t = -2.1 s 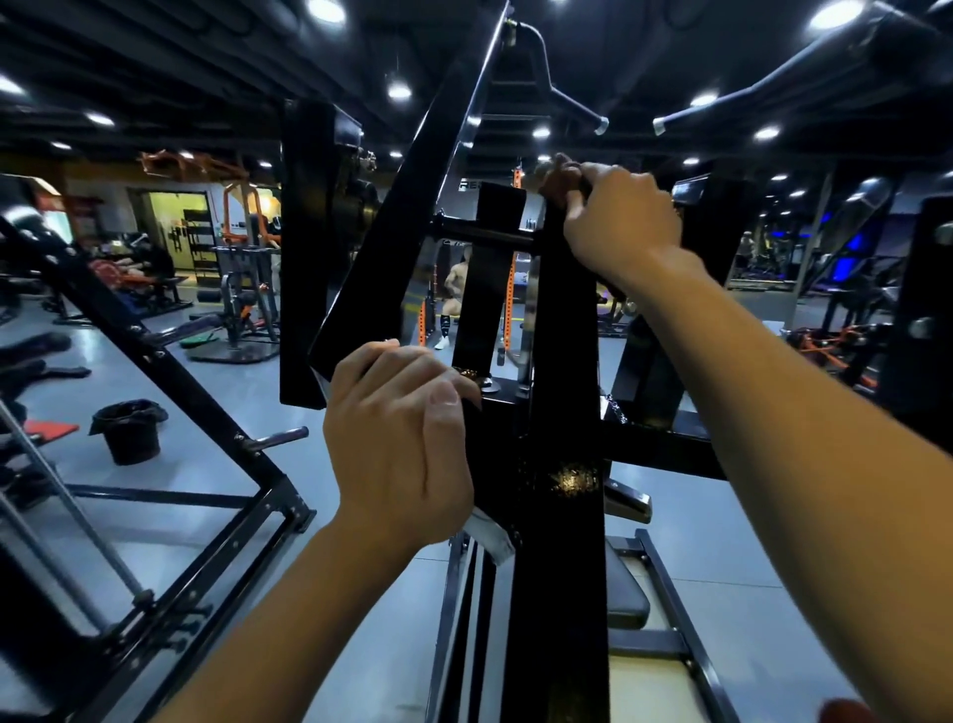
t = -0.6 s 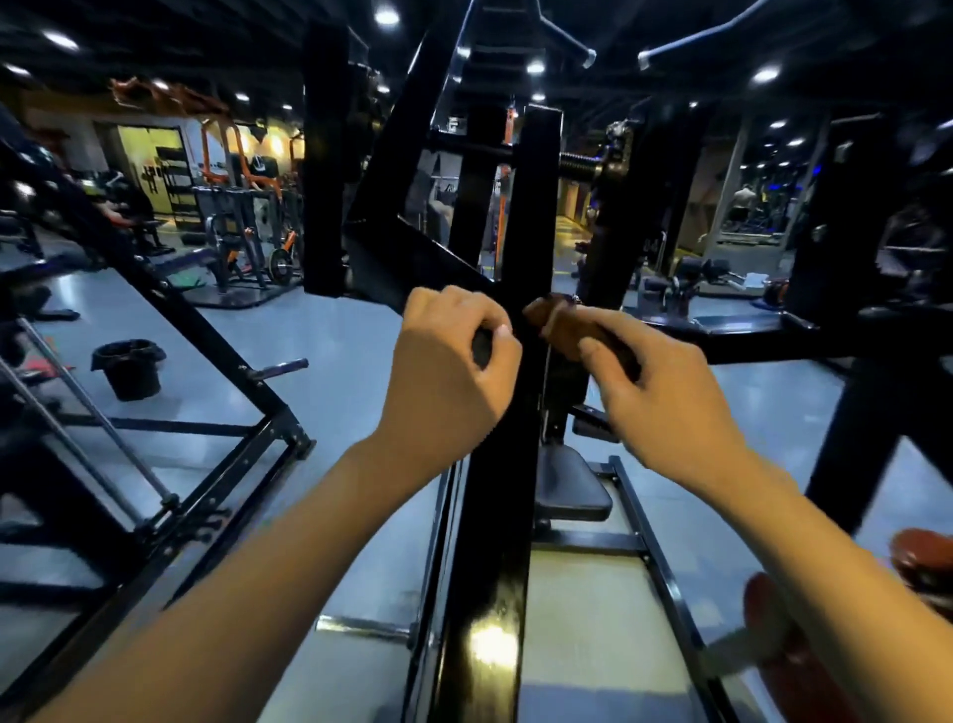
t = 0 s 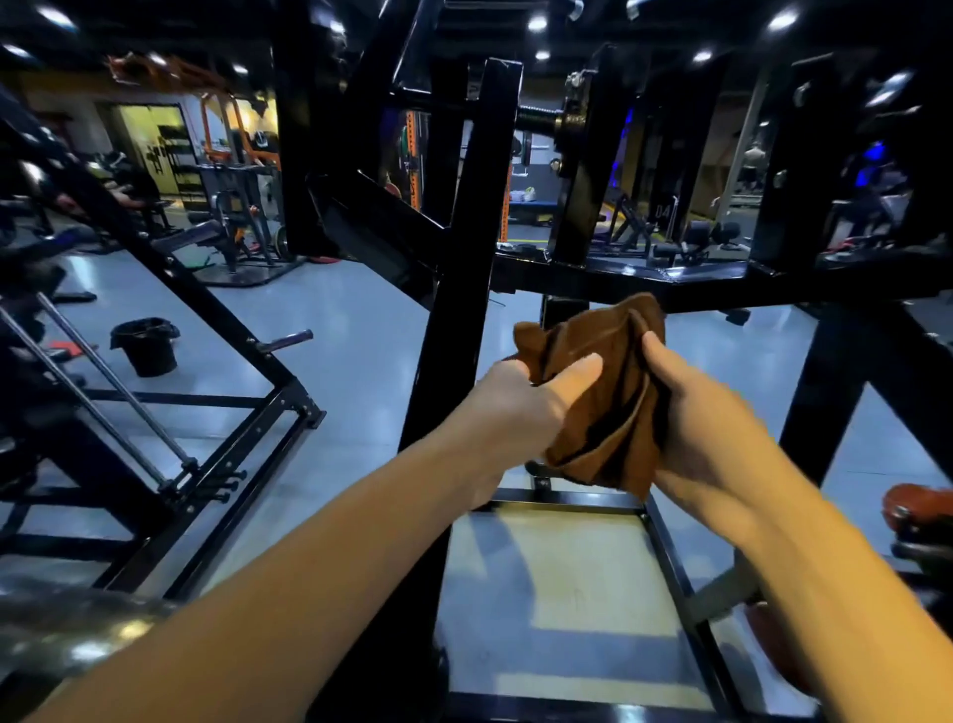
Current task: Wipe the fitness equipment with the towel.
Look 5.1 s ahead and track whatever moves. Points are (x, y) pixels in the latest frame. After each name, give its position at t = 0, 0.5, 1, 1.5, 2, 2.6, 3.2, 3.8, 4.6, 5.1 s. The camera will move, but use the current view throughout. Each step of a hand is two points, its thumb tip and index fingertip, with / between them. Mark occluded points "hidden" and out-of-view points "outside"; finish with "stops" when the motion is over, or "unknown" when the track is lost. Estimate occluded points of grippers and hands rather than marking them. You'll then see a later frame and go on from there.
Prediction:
brown towel: (603, 400) (630, 433) (689, 436) (695, 466) (619, 424) (571, 322) (428, 261) (324, 193) (483, 63) (477, 118)
left hand: (594, 356)/(585, 378) (599, 349)/(635, 411) (579, 411)/(570, 420) (686, 407)/(677, 411) (594, 374)/(575, 358) (530, 302)/(517, 309) (314, 275)/(346, 290) (278, 252)/(306, 238) (370, 171)/(407, 212) (376, 182)/(407, 215)
right hand: (642, 339)/(591, 352) (641, 335)/(615, 398) (700, 331)/(699, 393) (724, 340)/(668, 386) (674, 393)/(658, 361) (602, 261)/(602, 248) (404, 255)/(454, 187) (343, 212)/(330, 147) (485, 86)/(491, 46) (468, 133)/(469, 107)

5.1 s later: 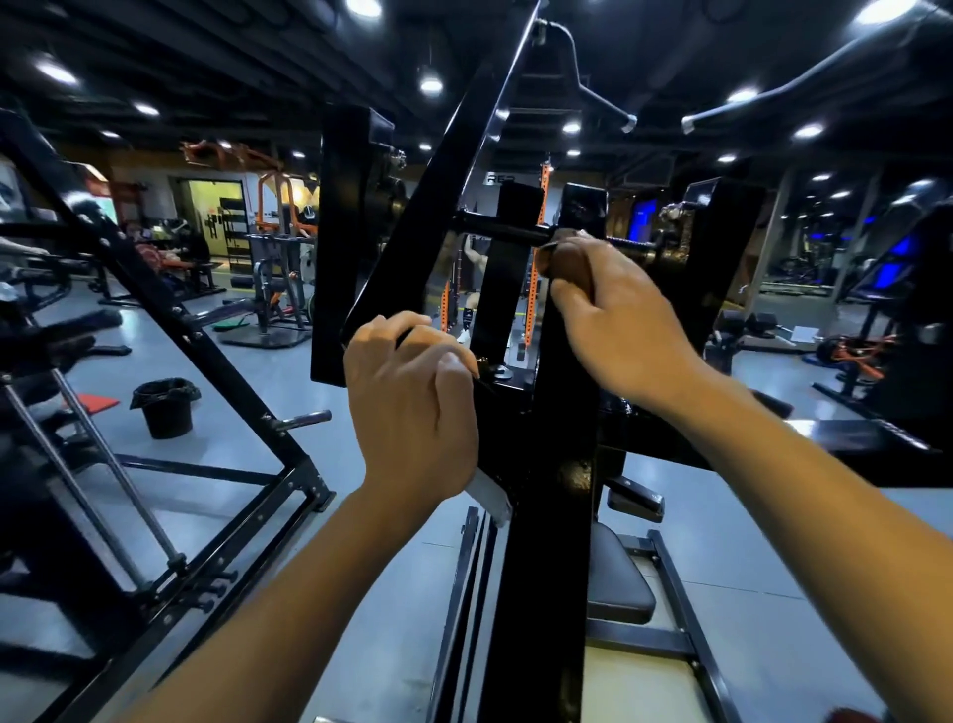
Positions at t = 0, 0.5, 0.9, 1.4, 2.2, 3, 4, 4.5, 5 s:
brown towel: (566, 262) (548, 231) (557, 182) (566, 452) outside hidden outside outside outside
left hand: (437, 353)/(470, 386) (435, 353)/(472, 378) (429, 347)/(472, 370) (413, 436)/(412, 400) outside outside outside outside (906, 668)/(911, 678)
right hand: (555, 281)/(554, 247) (536, 252)/(546, 229) (548, 191)/(544, 180) (536, 542)/(516, 462) outside outside outside outside (928, 719)/(928, 642)

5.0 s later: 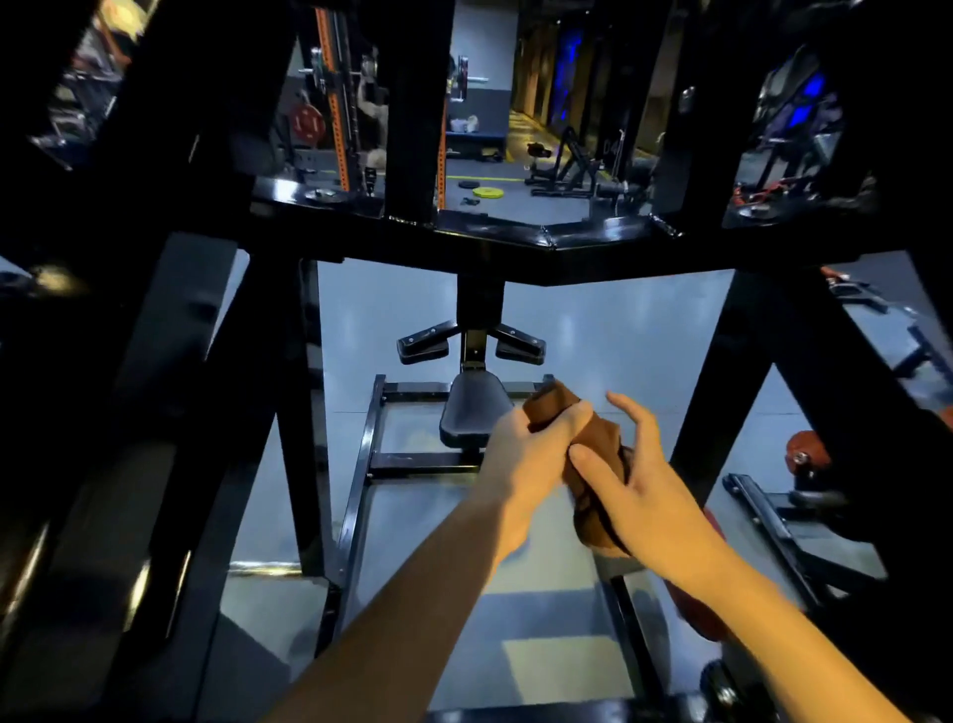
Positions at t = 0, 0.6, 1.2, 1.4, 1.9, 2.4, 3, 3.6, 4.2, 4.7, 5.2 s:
brown towel: (593, 455) (644, 189) (599, 206) (596, 212) (585, 218) (560, 217) (616, 213) (571, 213) (581, 220) (610, 213) (600, 206)
left hand: (582, 415)/(591, 424) (439, 187)/(375, 167) (429, 193)/(382, 182) stops
right hand: (578, 448)/(604, 392) (657, 205)/(648, 165) (592, 212)/(605, 216) (591, 225)/(587, 222) (592, 214)/(583, 220) (561, 221)/(554, 232) (627, 208)/(621, 219) (578, 213)/(574, 228) (583, 226)/(571, 226) (623, 205)/(623, 224) (595, 200)/(603, 235)

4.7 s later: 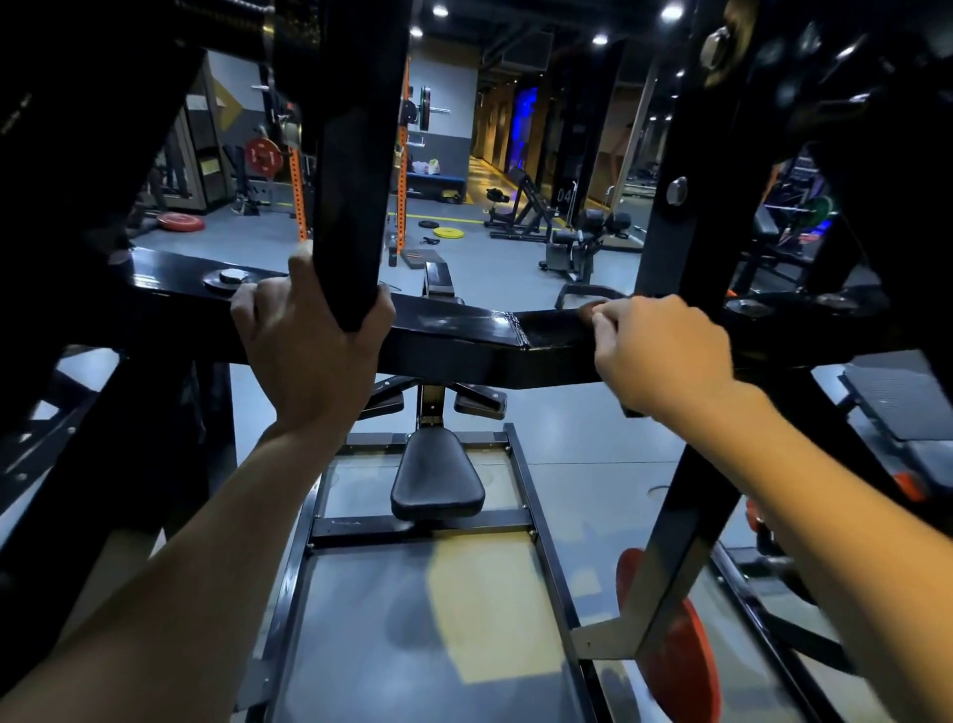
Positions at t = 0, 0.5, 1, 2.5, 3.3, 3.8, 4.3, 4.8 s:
brown towel: (593, 312) (581, 303) (550, 317) (554, 314) (604, 318) (563, 322) (525, 310) (514, 301)
right hand: (609, 306)/(607, 323) (576, 298)/(584, 334) (547, 321)/(535, 316) (548, 321)/(536, 313) (603, 255)/(589, 261) (567, 291)/(552, 300) (538, 310)/(529, 321) (533, 312)/(519, 321)

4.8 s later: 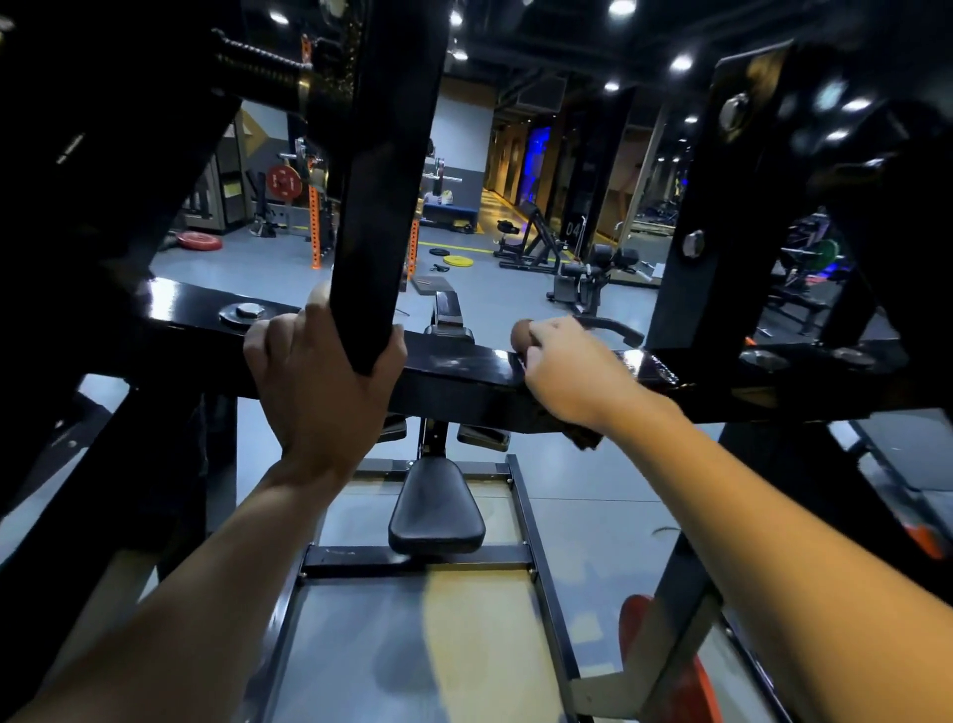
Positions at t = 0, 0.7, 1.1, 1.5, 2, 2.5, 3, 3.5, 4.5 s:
brown towel: (527, 343) (598, 352) (452, 358) (520, 352) (445, 338) (412, 340) (427, 343) (469, 363) (449, 356)
left hand: (390, 325)/(326, 302) (392, 325)/(325, 302) (393, 324)/(328, 298) (366, 319)/(331, 309) (427, 403)/(335, 310) (434, 395)/(347, 312) (425, 398)/(342, 306) stops
right hand: (546, 355)/(531, 364) (581, 394)/(601, 339) (450, 388)/(450, 332) (532, 357)/(530, 376) (451, 352)/(445, 355) (430, 360)/(405, 349) (450, 370)/(425, 338) (481, 377)/(456, 345) (451, 377)/(449, 350)

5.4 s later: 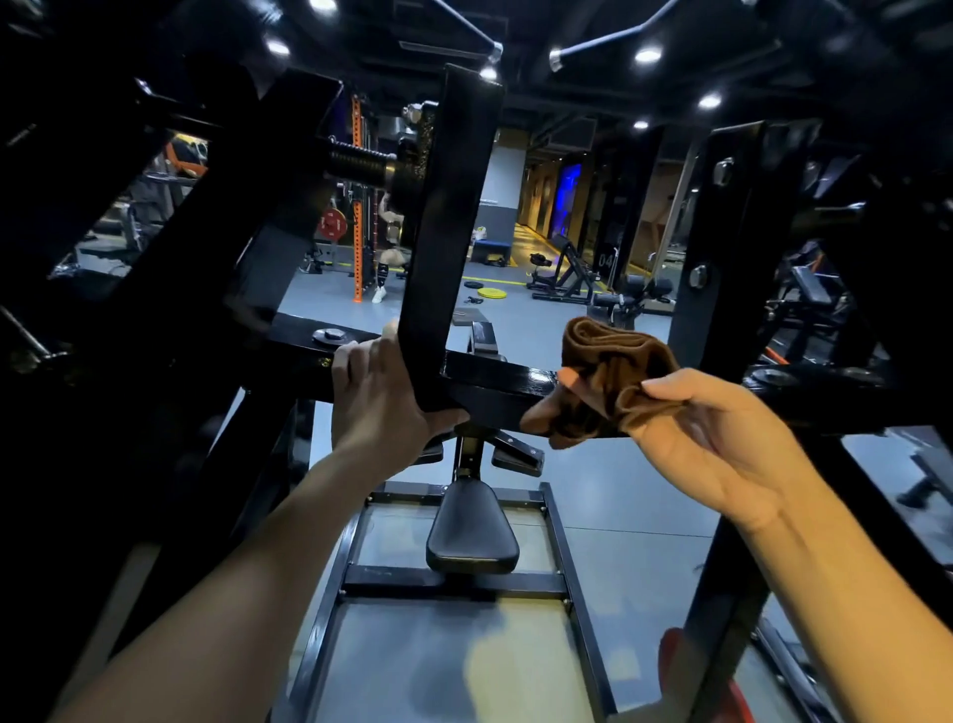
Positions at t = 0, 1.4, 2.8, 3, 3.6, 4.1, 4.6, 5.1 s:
brown towel: (610, 380) (463, 354) (530, 364) (501, 411) (465, 400) (591, 401) (470, 381) (624, 402)
left hand: (470, 408)/(399, 329) (413, 377)/(407, 321) (405, 356)/(410, 326) (396, 341)/(407, 321) (393, 338)/(408, 320) (399, 344)/(402, 336) (401, 341)/(400, 338) (418, 381)/(399, 348)
right hand: (637, 385)/(587, 348) (471, 358)/(460, 353) (552, 361)/(554, 376) (478, 374)/(481, 369) (414, 437)/(450, 347) (554, 449)/(583, 388) (436, 434)/(464, 368) (617, 433)/(635, 408)

